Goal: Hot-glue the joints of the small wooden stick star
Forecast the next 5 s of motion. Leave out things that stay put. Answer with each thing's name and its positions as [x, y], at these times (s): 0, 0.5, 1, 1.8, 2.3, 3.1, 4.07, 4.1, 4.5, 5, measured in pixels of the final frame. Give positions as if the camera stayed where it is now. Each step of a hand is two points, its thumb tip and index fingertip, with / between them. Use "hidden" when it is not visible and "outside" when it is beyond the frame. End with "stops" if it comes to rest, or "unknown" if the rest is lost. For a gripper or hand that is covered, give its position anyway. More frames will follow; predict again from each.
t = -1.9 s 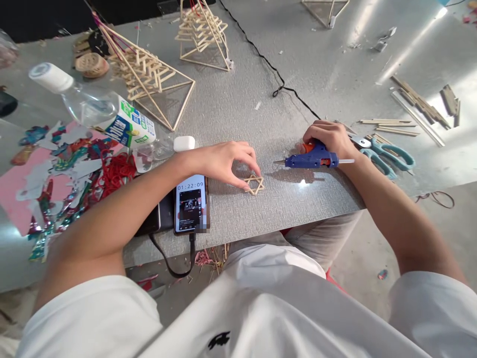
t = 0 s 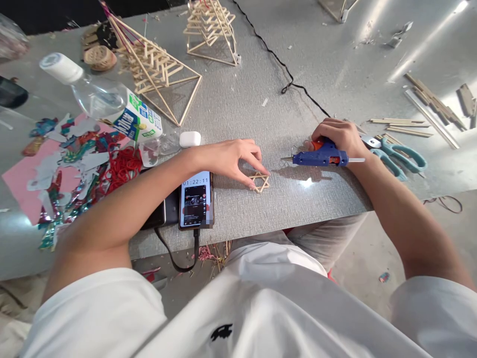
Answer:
blue hot glue gun: [323, 156] [323, 156] [323, 155] [324, 156] [325, 159] [313, 180] [306, 183] stops
right hand: [305, 145]/[316, 147] [305, 145]/[316, 147] [304, 145]/[316, 146] [305, 144]/[318, 146] [305, 148]/[318, 149] [291, 171]/[307, 166] [291, 165]/[292, 163] [291, 165]/[292, 163] [288, 167]/[296, 167] [292, 162]/[298, 167]

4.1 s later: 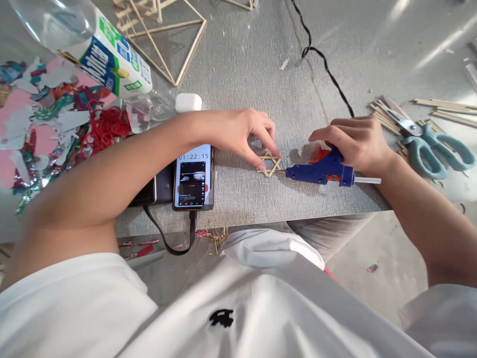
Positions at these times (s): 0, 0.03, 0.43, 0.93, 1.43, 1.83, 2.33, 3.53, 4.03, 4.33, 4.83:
right hand: [309, 148]/[310, 145] [309, 147]/[310, 146] [305, 149]/[313, 152] [310, 144]/[315, 151] [310, 144]/[318, 150] [308, 147]/[314, 152] [308, 147]/[315, 152] [312, 144]/[321, 149] [307, 148]/[312, 153] [312, 143]/[316, 150] [315, 140]/[316, 148]

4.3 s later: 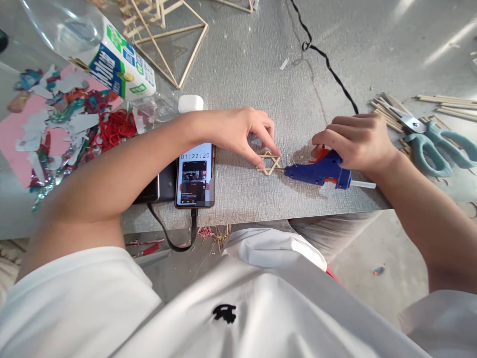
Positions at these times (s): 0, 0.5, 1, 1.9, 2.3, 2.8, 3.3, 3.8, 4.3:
right hand: [311, 142]/[316, 148] [315, 138]/[316, 147] [314, 141]/[310, 147] [311, 141]/[310, 143] [317, 139]/[314, 142] [310, 143]/[311, 143] [311, 140]/[311, 145] [311, 145]/[306, 147] [311, 141]/[311, 144]

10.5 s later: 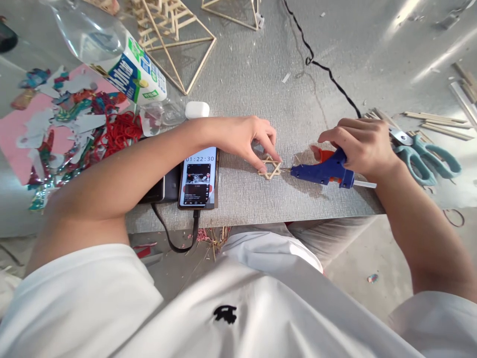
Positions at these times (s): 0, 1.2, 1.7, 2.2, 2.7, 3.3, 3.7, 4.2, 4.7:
blue hot glue gun: [326, 172] [321, 174] [320, 174] [326, 172] [322, 173] [322, 170] [320, 173] [319, 170] [328, 150]

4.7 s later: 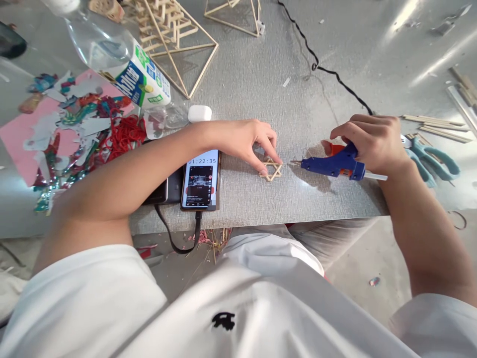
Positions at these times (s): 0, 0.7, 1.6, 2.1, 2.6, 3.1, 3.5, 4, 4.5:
blue hot glue gun: [328, 153] [339, 127] [335, 127] [328, 124] [328, 124] [329, 126] [329, 162] stops
small wooden stick star: [272, 170] [271, 171] [267, 165] [261, 161] [262, 162] [260, 156] stops
left hand: [272, 176]/[279, 167] [266, 178]/[277, 168] [270, 168]/[259, 152] [249, 175]/[254, 149] [258, 173]/[269, 155] [261, 168]/[261, 151] [259, 156]/[261, 143] [260, 172]/[266, 151] [260, 168]/[259, 152]

